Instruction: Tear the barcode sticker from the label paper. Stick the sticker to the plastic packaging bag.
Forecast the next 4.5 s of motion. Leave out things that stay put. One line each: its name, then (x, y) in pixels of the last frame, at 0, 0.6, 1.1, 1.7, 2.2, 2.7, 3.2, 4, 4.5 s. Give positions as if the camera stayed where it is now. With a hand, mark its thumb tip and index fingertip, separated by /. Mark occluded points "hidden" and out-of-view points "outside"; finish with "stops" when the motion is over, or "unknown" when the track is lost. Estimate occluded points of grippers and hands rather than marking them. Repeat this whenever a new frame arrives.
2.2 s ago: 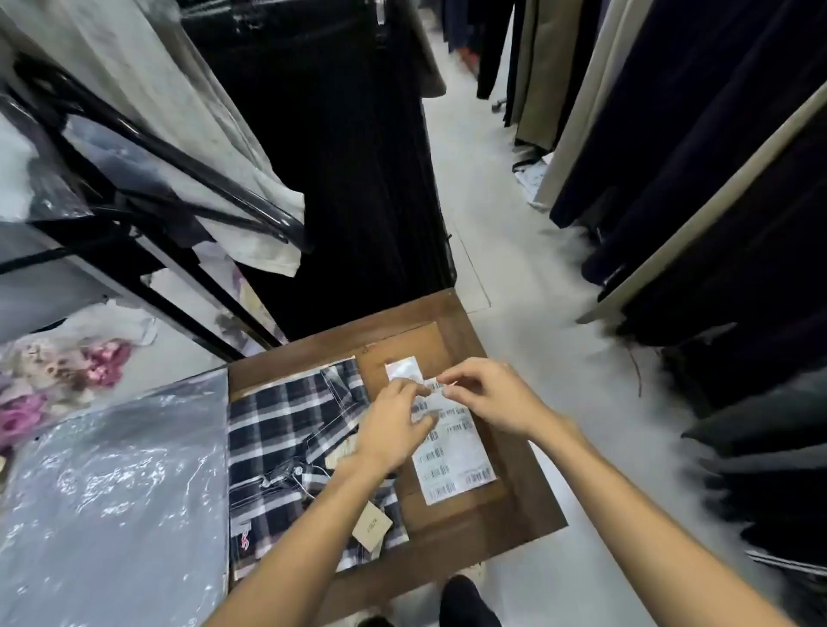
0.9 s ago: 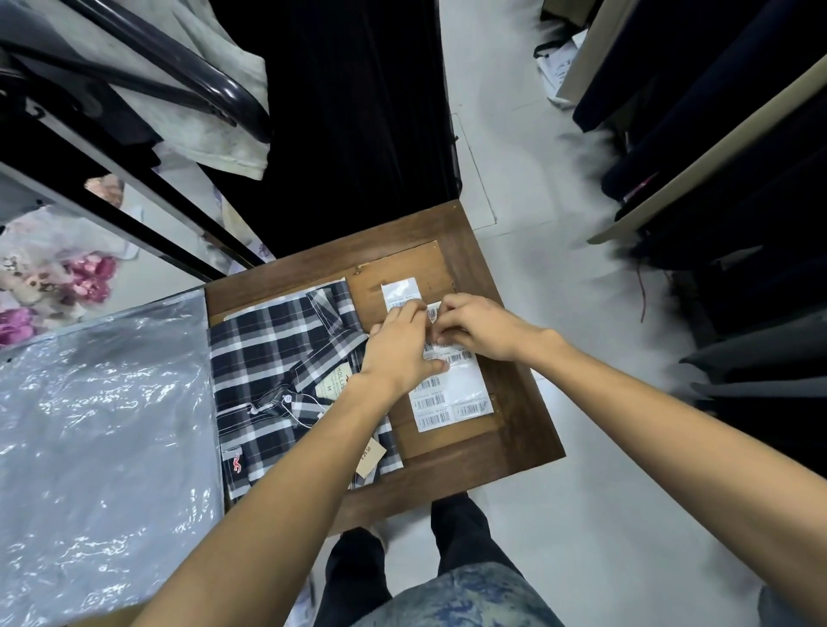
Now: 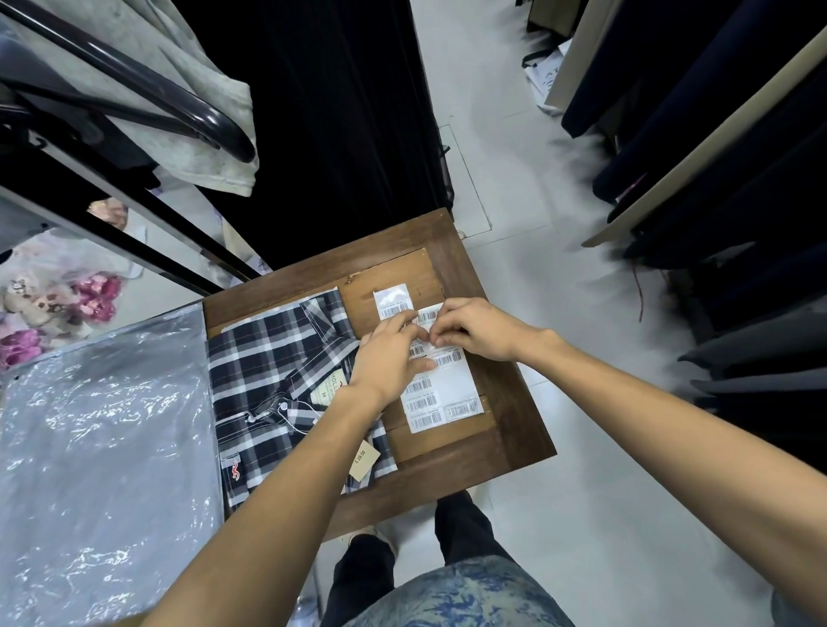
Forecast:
small white barcode sticker: hidden hidden (440, 343) (433, 299) (364, 299) (220, 322) (34, 368) (40, 425) (41, 437)
left hand: (433, 360)/(428, 338) (420, 353)/(433, 335) (421, 354)/(437, 337) (408, 315)/(423, 298) (360, 306)/(365, 299) (203, 330)/(210, 331) (10, 374)/outside (23, 432)/(18, 432) (20, 443)/(18, 437)
right hand: (440, 344)/(432, 344) (447, 347)/(440, 347) (447, 337)/(444, 340) (436, 293)/(435, 294) (369, 306)/(368, 302) (217, 330)/(198, 323) (49, 372)/(50, 335) (59, 423)/(51, 408) (55, 431)/(53, 413)

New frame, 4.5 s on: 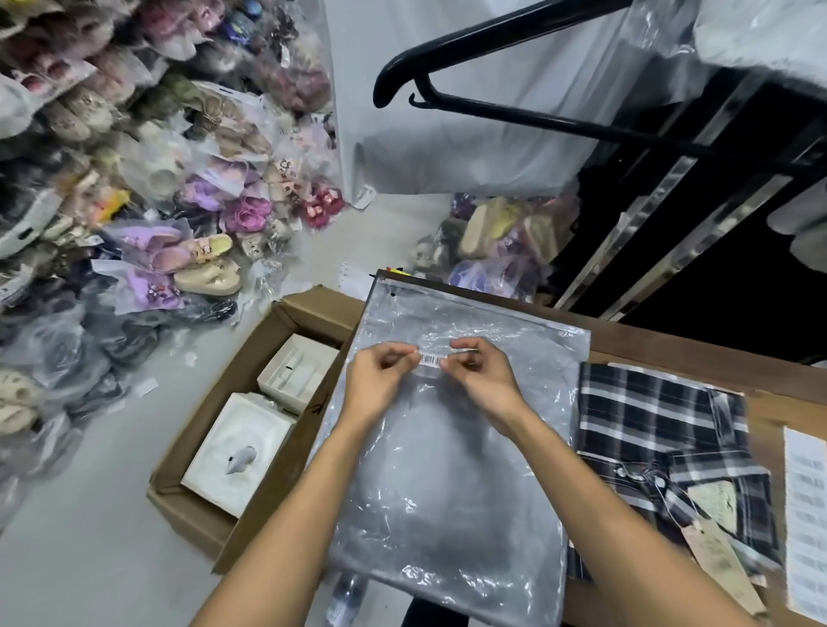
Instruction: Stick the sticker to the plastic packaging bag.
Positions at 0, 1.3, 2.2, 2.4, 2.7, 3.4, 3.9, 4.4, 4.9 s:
small white barcode sticker: (432, 359) (394, 297) (393, 298) (395, 296) (390, 293) (389, 294) (397, 298) stops
left hand: (418, 355)/(415, 348) (383, 295)/(360, 287) (384, 295)/(369, 296) (386, 295)/(385, 289) (390, 289)/(385, 287) (384, 289)/(385, 286) (387, 287)/(385, 288) (380, 297)/(393, 286) (397, 314)/(386, 301)
right hand: (442, 361)/(449, 345) (403, 300)/(419, 289) (400, 301)/(418, 297) (405, 303)/(404, 294) (405, 303)/(394, 284) (395, 296)/(397, 268) (410, 292)/(418, 274) (412, 297)/(419, 290) (409, 312)/(415, 295)

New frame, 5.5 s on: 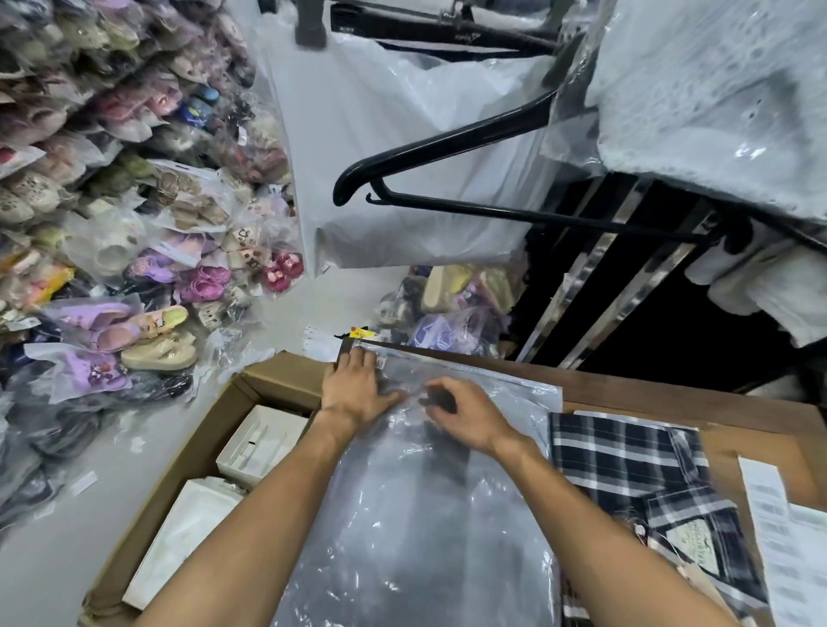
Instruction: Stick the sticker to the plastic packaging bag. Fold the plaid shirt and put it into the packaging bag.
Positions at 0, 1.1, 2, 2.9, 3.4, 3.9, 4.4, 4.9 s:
small white barcode sticker: (380, 362) (486, 409) (571, 412) (602, 432) stops
translucent gray plastic packaging bag: (420, 491) (409, 548) (411, 484) (411, 507) (409, 505) (416, 508) (442, 520) (437, 510)
folded dark plaid shirt: (643, 507) (643, 507) (643, 507) (655, 547) (654, 548) (642, 538) (642, 533) (631, 519)
left hand: (406, 387)/(370, 356) (489, 550)/(481, 457) (496, 520)/(511, 460) (553, 513)/(522, 520) (519, 523)/(519, 523) (526, 514)/(518, 515) (548, 499)/(516, 504) (545, 514)/(526, 517)
right hand: (428, 411)/(424, 391) (612, 551)/(607, 487) (607, 555)/(606, 487) (597, 590)/(572, 550) (562, 590)/(555, 574) (535, 525)/(532, 511) (533, 508)/(530, 498) (535, 440)/(532, 428)

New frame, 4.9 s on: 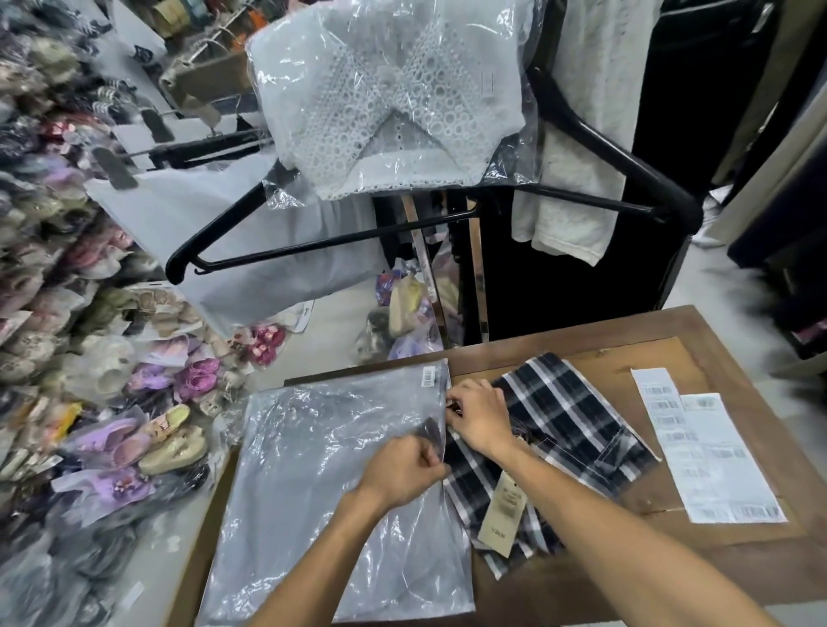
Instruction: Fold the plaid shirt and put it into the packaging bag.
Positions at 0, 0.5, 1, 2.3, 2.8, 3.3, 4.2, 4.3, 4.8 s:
folded dark plaid shirt: (543, 452) (539, 449) (528, 441) (511, 445) (492, 469) (477, 470) (460, 472) (462, 474) (414, 474)
left hand: (446, 467)/(432, 475) (445, 469)/(435, 478) (441, 468)/(432, 473) (454, 461)/(446, 470) (455, 459)/(449, 469) stops
right hand: (439, 411)/(440, 402) (473, 494)/(453, 455) (461, 507)/(448, 461) (510, 447)/(513, 412) (534, 432)/(552, 410) (505, 458)/(516, 421) (516, 443)/(520, 424) (525, 448)/(524, 426) (492, 451)/(495, 434)

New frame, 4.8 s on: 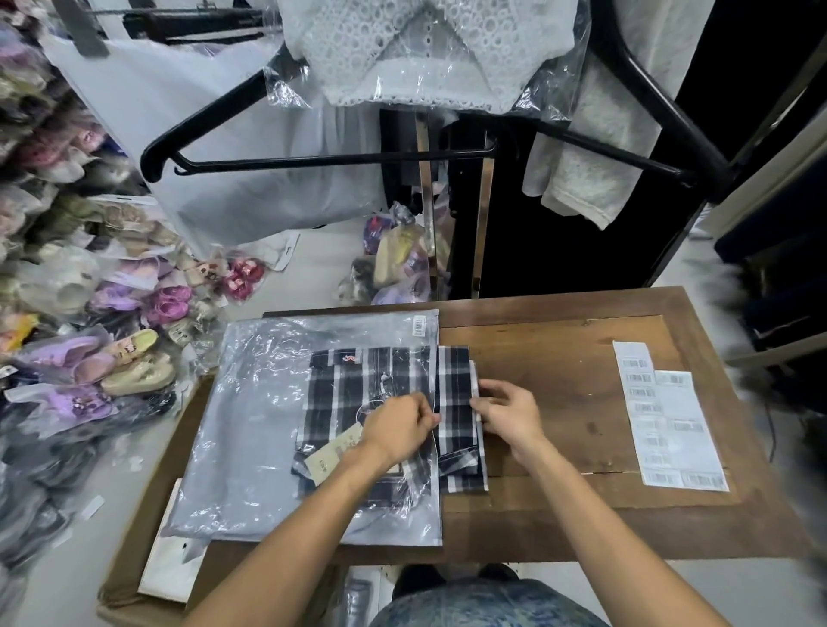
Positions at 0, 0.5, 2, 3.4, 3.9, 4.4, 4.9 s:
folded dark plaid shirt: (390, 418) (354, 423) (301, 424) stops
left hand: (438, 412)/(430, 420) (441, 417)/(430, 427) (447, 439)/(447, 437) (441, 339)/(443, 315) (439, 380)/(442, 350) (439, 436)/(438, 367) (436, 435)/(441, 367)
right hand: (469, 404)/(474, 388) (463, 385)/(449, 394) (474, 332)/(455, 349) (450, 354)/(450, 365) (452, 369)/(447, 379) (449, 375)/(449, 385) (447, 411)/(448, 421)

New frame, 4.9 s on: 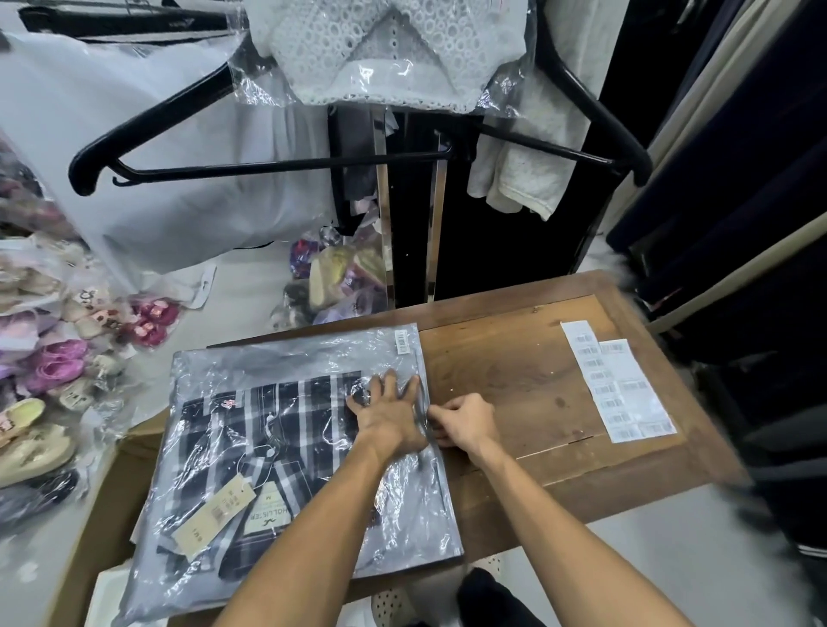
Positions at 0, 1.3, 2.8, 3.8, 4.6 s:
small white barcode sticker: (402, 341) (402, 341) (402, 341) (400, 318) (351, 346)
translucent gray plastic packaging bag: (297, 459) (301, 460) (318, 443) (357, 456) (456, 452)
folded dark plaid shirt: (269, 465) (269, 465) (269, 465) (348, 474) (471, 467)
left hand: (423, 440)/(414, 371) (432, 485)/(420, 398) (466, 505)/(448, 426) (376, 430)/(390, 407) (453, 452)/(440, 415)
right hand: (428, 413)/(432, 423) (440, 454)/(441, 473) (470, 504)/(485, 522) (416, 453)/(430, 429) (450, 403)/(453, 360)

